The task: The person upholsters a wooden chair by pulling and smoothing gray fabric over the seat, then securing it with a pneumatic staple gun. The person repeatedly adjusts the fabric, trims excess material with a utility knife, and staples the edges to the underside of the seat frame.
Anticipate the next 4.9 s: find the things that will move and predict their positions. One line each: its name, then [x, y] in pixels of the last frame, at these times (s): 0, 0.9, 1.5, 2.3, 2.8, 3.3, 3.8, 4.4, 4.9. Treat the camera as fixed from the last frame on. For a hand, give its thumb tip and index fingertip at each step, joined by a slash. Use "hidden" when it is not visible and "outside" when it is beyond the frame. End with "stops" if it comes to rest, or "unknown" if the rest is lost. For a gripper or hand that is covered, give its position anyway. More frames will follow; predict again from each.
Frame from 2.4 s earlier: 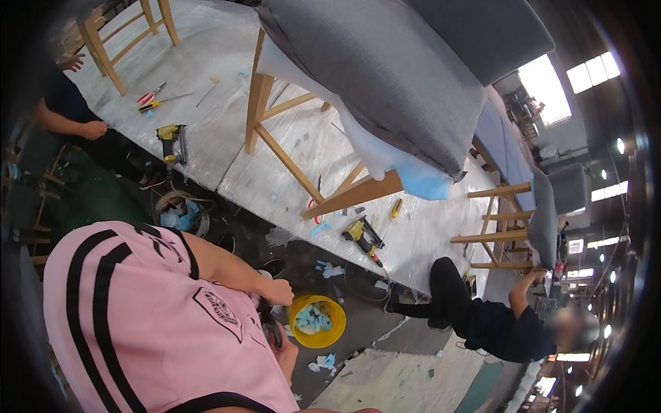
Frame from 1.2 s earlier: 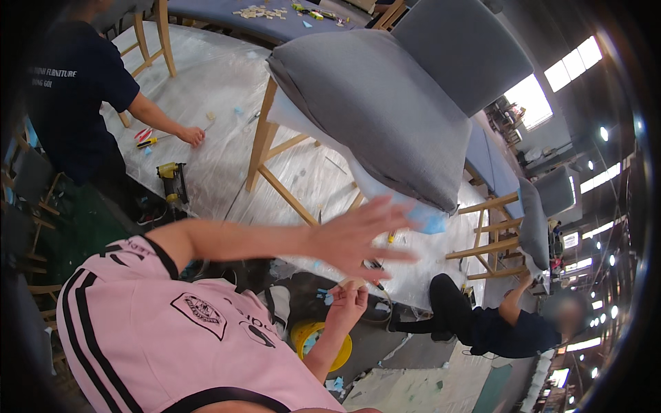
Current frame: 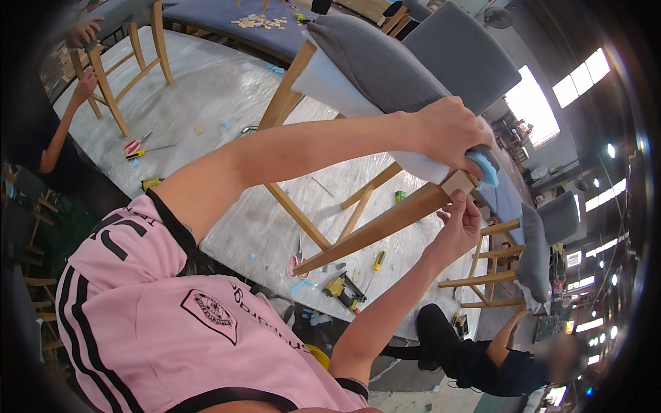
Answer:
small wooden shim: [458, 185] [469, 170] [482, 191] [466, 217] hidden hidden hidden hidden hidden
yellow-handled screwdriver: [377, 265] [377, 265] [377, 265] [377, 265] [377, 265] [374, 261] [486, 220] [470, 205] [497, 194]
gray fabric seat cover: [387, 70] [397, 65] [393, 61] [397, 63] [395, 50] [392, 40] [420, 56] [430, 64] [437, 66]
left hand: [476, 181]/[483, 147] [480, 166]/[487, 133] [483, 161]/[486, 131] [480, 162]/[487, 132] [485, 159]/[486, 124] [490, 140]/[490, 116] [498, 138]/[497, 124] [500, 145]/[500, 131] [500, 145]/[501, 131]
right hand: [463, 191]/[458, 199] [474, 173]/[467, 189] [485, 198]/[488, 194] [473, 224]/[475, 220] [342, 270]/[348, 271] [380, 258]/[379, 255] [526, 255]/[514, 246] [505, 201]/[502, 209] [506, 192]/[506, 197]

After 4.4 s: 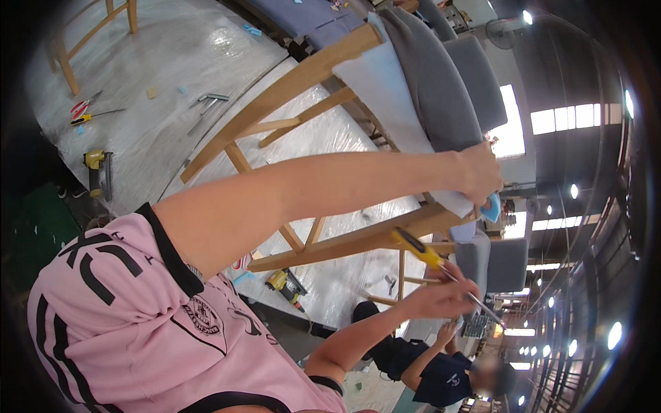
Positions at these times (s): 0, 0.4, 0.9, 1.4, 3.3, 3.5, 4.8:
yellow-handled screwdriver: [436, 262] [465, 258] [488, 237] [483, 247] [295, 262] [288, 269] [288, 269]
right hand: [472, 281]/[466, 280] [476, 273]/[473, 269] [506, 259]/[500, 248] [501, 268]/[496, 251] [249, 251]/[254, 246] [250, 257]/[253, 257] [462, 217]/[456, 225]

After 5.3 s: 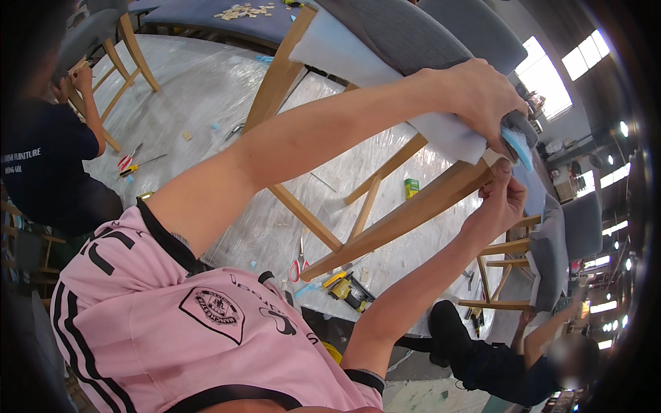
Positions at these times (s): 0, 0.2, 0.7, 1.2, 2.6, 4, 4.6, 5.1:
yellow pneumatic staple gun: [350, 292] [350, 292] [350, 292] [350, 292] [350, 292] [344, 289] [419, 279] [495, 220]
gray fabric seat cover: [403, 36] [405, 34] [400, 33] [404, 35] [407, 40] [392, 23] [398, 33] [407, 36]
right hand: [506, 163]/[502, 178] [508, 169]/[500, 177] [501, 173]/[498, 177] [503, 174]/[499, 178] [509, 188]/[503, 180] [335, 298]/[348, 293] [411, 273]/[427, 275] [487, 222]/[513, 208]

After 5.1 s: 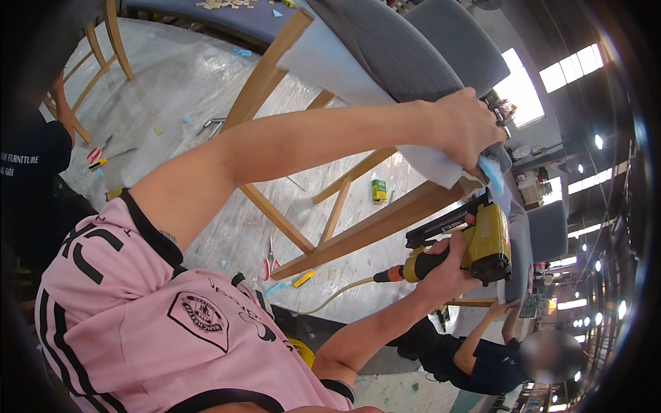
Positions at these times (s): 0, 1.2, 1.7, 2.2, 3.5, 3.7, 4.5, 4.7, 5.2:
yellow pneumatic staple gun: [467, 243] [455, 226] [457, 229] [455, 228] [465, 234] [427, 269] [335, 286] [332, 287] [339, 317]
gray fabric seat cover: [398, 54] [396, 51] [401, 61] [395, 53] [391, 49] [387, 45] [428, 75] [456, 148] [327, 234]
left hand: [470, 170]/[491, 141] [478, 167]/[496, 153] [475, 167]/[493, 156] [476, 164]/[496, 152] [474, 160]/[491, 145] [478, 162]/[495, 146] [447, 171]/[489, 142] [414, 208]/[463, 181] [302, 292]/[338, 292]
right hand: [456, 234]/[481, 223] [451, 224]/[469, 211] [449, 229]/[462, 217] [444, 229]/[466, 211] [452, 228]/[458, 219] [418, 259]/[429, 256] [324, 286]/[342, 276] [324, 286]/[332, 277] [373, 285]/[350, 281]

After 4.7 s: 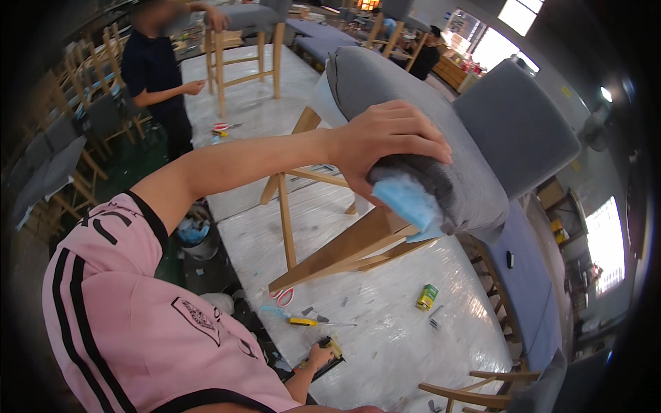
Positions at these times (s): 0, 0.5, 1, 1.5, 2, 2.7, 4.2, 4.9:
yellow pneumatic staple gun: [326, 354] [308, 358] stops
gray fabric seat cover: [434, 129] [297, 140] [263, 152] [283, 156] [280, 163] [269, 144] [274, 148] [275, 149]
left hand: [398, 202]/[445, 166] [265, 219]/[278, 197] [267, 248]/[265, 236] [264, 251]/[268, 235] [257, 259]/[259, 251] [245, 241]/[246, 223] [258, 252]/[258, 239] [260, 258]/[266, 247]
right hand: [319, 348]/[333, 347] [332, 286]/[318, 280] [326, 271]/[308, 257] [323, 265]/[298, 268] [311, 260]/[295, 263] [293, 264]/[315, 267] [333, 256]/[302, 276] [299, 257]/[320, 255]

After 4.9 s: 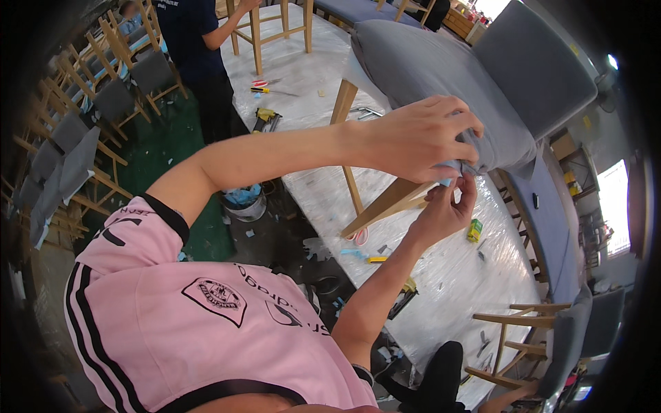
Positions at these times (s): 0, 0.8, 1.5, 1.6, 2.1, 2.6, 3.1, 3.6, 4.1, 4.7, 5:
gray fabric seat cover: [446, 88] [452, 74] [442, 81] [439, 77] [427, 68] [426, 77] [432, 59] [436, 59] [439, 63] [435, 65] [434, 68]
left hand: [462, 166]/[472, 155] [478, 137]/[469, 133] [475, 144]/[468, 138] [477, 138]/[468, 132] [437, 149]/[439, 136] [444, 157]/[448, 148] [472, 124]/[461, 123] [494, 130]/[465, 128] [481, 144]/[476, 134] [467, 148]/[473, 133] [448, 154]/[479, 134]
right hand: [452, 173]/[462, 172] [471, 156]/[483, 150] [452, 179]/[458, 164] [451, 176]/[457, 164] [468, 172]/[481, 163] [474, 167]/[477, 162] [479, 127]/[482, 128] [480, 140]/[491, 140] [450, 174]/[457, 162] [436, 175]/[439, 165] [461, 152]/[473, 146]

